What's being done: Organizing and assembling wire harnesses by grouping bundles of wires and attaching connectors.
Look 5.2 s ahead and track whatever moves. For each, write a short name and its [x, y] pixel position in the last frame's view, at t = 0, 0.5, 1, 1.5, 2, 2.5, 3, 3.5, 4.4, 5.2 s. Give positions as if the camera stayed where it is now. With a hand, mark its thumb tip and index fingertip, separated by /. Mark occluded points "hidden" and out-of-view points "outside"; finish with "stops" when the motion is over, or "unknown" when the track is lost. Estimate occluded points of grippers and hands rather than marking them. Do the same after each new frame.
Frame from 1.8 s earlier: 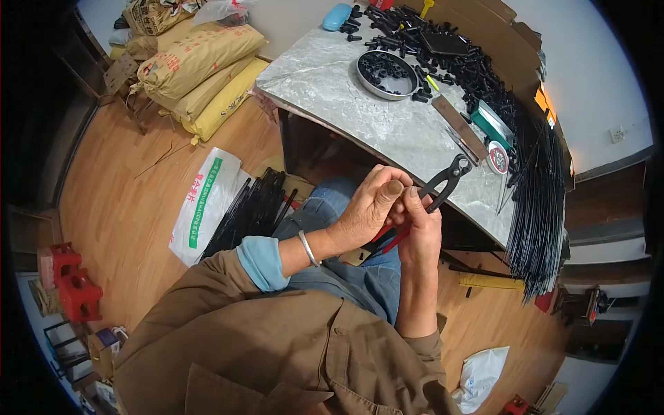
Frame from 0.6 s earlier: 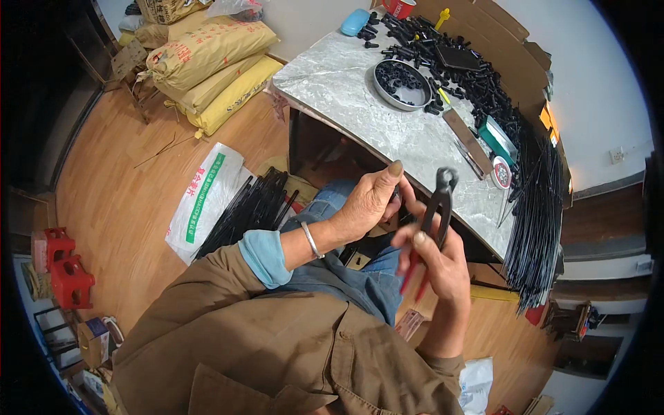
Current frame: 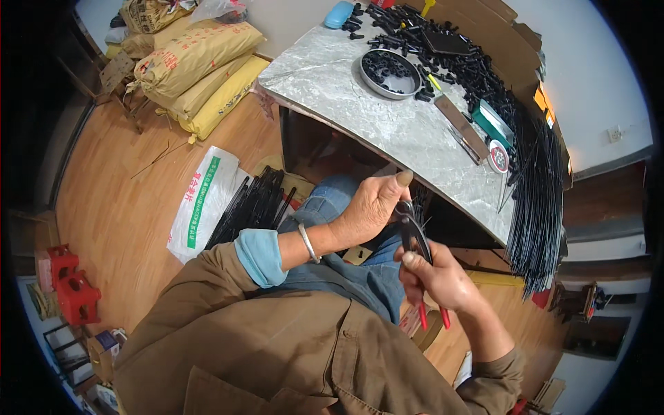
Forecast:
red-handled pincers: [418, 254] [428, 246] [420, 220] [471, 178] stops
black rib bundle with connector: [398, 211] [396, 212] [394, 208] [243, 151] [261, 190] [268, 183] [272, 183] [273, 182] hidden hidden
left hand: [404, 174]/[404, 207] [403, 164]/[405, 207] [405, 158]/[411, 192] [237, 65]/[247, 66] [266, 181]/[256, 172] [270, 179]/[266, 169] [273, 183]/[267, 173] [276, 184]/[271, 175] [278, 189]/[273, 183] [278, 195]/[275, 191]
right hand: [404, 255]/[400, 256] [411, 251]/[408, 247] [412, 226]/[420, 224] [453, 174]/[471, 175] [519, 170]/[528, 176] [540, 195]/[547, 199] [530, 189]/[534, 193] [542, 184]/[545, 191] [550, 195]/[553, 199] [545, 198]/[551, 202]

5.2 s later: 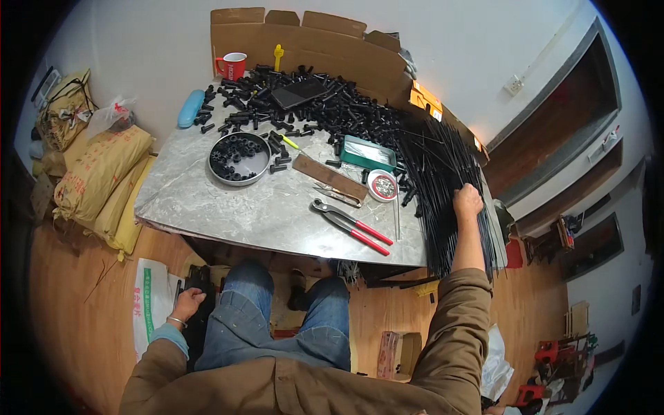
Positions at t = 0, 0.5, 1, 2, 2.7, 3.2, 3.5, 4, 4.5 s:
bundle of thin black ribs: [469, 192] [492, 168] [464, 175] [315, 141] [305, 164] [298, 221] [314, 196] [313, 202] [308, 219]
left hand: [203, 296]/[199, 292] [209, 292]/[206, 287] [421, 250]/[433, 252] [325, 97]/[341, 111] [327, 156]/[339, 157] [309, 247]/[328, 249] [317, 229]/[324, 231] [319, 229]/[324, 225] [304, 271]/[319, 231]
right hand: [454, 190]/[464, 190] [491, 163]/[495, 166] [443, 166]/[456, 162] [320, 258]/[313, 263] [365, 235]/[372, 222] [300, 226]/[297, 217] [343, 157]/[334, 135] [330, 138]/[315, 134] [306, 203]/[294, 200]

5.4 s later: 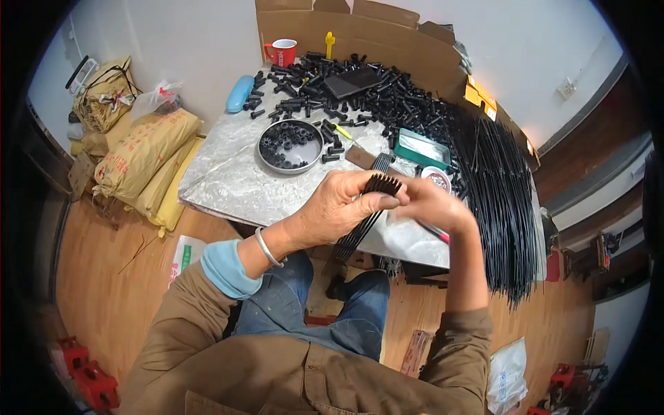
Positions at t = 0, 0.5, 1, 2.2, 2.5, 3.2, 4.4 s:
bundle of thin black ribs: [371, 202] [377, 196] [372, 203] [374, 210] stops
thin silver wire: hidden hidden [423, 186] [409, 193] [407, 193] [412, 197] [388, 167]
left hand: [390, 201]/[399, 199] [392, 202]/[402, 202] [390, 196]/[400, 195] [398, 203]/[406, 206] [400, 203]/[407, 204] [406, 211]/[416, 208] [368, 251]/[379, 207]
right hand: [387, 198]/[382, 183] [421, 148]/[424, 146] [428, 181]/[425, 177] [418, 196]/[423, 192] [422, 193]/[434, 193] [415, 202]/[428, 196] [390, 163]/[402, 164]

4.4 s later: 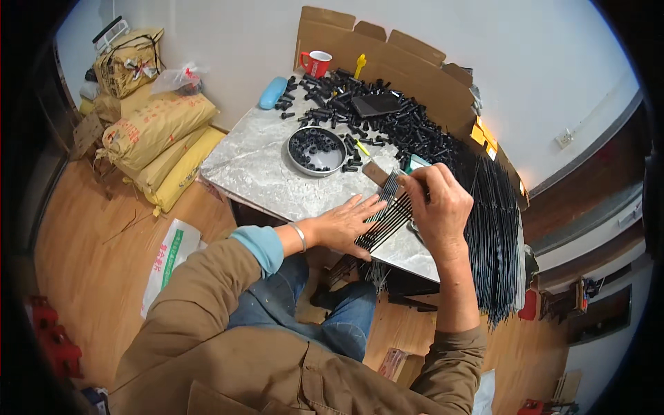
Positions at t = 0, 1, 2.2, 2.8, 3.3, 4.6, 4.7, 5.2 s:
thin silver wire: [407, 181] [449, 185] [457, 210] [459, 209] [461, 208] [456, 206] stops
right hand: [409, 178]/[418, 180] [442, 176]/[445, 175] [411, 182]/[411, 180] [416, 188]/[413, 183] [414, 188]/[410, 184] [417, 187]/[415, 181] [418, 185]/[417, 183] [409, 183]/[409, 180]

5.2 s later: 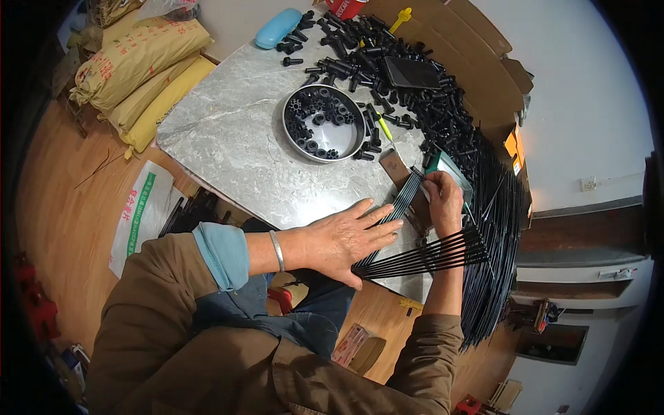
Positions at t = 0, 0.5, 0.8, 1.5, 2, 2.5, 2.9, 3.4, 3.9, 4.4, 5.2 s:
bundle of thin black ribs: [387, 249] [392, 247] [391, 245] [386, 255] [386, 251] [385, 246] [384, 247] [386, 245] [385, 246] [388, 243] [301, 297]
thin silver wire: [483, 247] [466, 238] [462, 238] [473, 270] [450, 265] [419, 257] [413, 258] [415, 256] [419, 254] [424, 230] hidden
thin silver wire: hidden hidden hidden [453, 222] [419, 190] [412, 182] [413, 181] [410, 179] [415, 184] hidden hidden
left hand: [361, 283]/[392, 236] [359, 286]/[392, 235] [358, 285]/[395, 234] [352, 291]/[392, 245] [352, 292]/[390, 244] [351, 290]/[387, 243] [349, 289]/[391, 245] [350, 290]/[391, 244] [350, 290]/[391, 243] [349, 290]/[387, 242] [293, 315]/[308, 286]
right hand: [431, 184]/[431, 180] [454, 184]/[456, 182] [448, 173]/[450, 172] [440, 192]/[437, 189] [425, 190]/[422, 186] [424, 186]/[424, 184] [428, 188]/[428, 184] [425, 187]/[426, 178] [434, 191]/[434, 186] [395, 217]/[398, 194] [307, 326]/[302, 326]

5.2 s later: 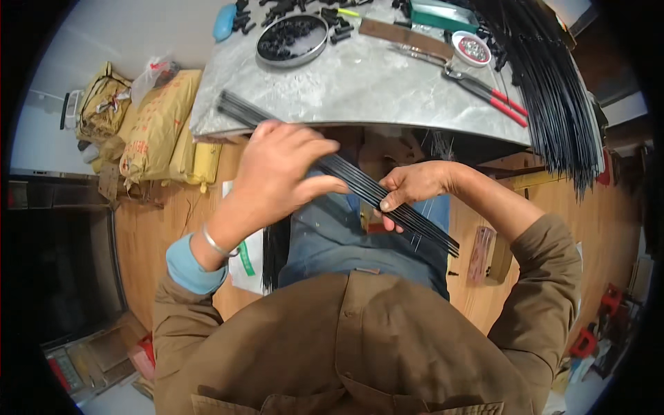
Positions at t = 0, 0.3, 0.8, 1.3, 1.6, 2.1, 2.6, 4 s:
bundle of thin black ribs: [348, 174] [369, 240] [449, 63] [387, 146] [402, 166] [397, 222] [402, 209] [403, 194]
left hand: [337, 187]/[331, 148] [361, 255]/[353, 258] [432, 110]/[435, 119] [392, 176]/[396, 178] [414, 159]/[418, 158] [408, 150]/[422, 165] [412, 159]/[415, 151] outside
right hand: [380, 210]/[380, 216] [377, 249]/[377, 245] [372, 224]/[366, 193] [364, 241]/[365, 233] [369, 253]/[368, 246] [572, 186]/[479, 106] [432, 155]/[432, 159] [394, 167]/[380, 166]

